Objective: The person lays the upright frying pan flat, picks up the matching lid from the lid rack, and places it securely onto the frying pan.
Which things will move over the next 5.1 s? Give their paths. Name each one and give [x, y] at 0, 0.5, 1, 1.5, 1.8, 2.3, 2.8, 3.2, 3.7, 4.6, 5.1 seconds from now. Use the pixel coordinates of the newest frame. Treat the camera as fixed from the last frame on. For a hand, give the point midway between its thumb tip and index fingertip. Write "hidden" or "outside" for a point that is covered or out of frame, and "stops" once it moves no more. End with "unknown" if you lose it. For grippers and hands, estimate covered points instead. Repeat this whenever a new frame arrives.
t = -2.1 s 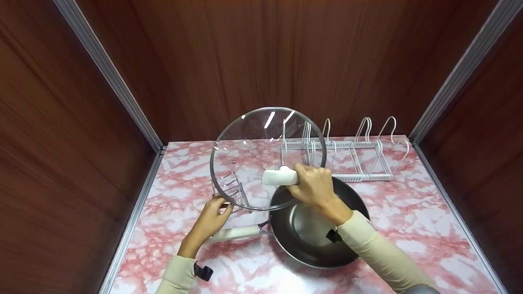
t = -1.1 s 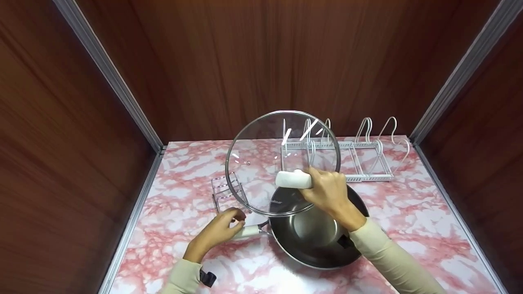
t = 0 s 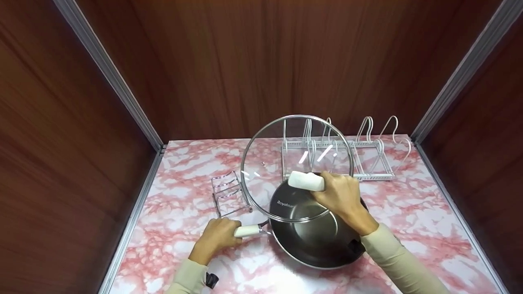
glass lid with white handle: [297, 168] [304, 173] [307, 179] [310, 183] [311, 186] [314, 192] [316, 196] [318, 201] [320, 206] [320, 211] [319, 215]
right hand: [324, 183] [330, 186] [332, 189] [335, 192] [337, 194] [340, 199] [341, 202] [343, 205] [345, 208] [346, 213] [344, 216]

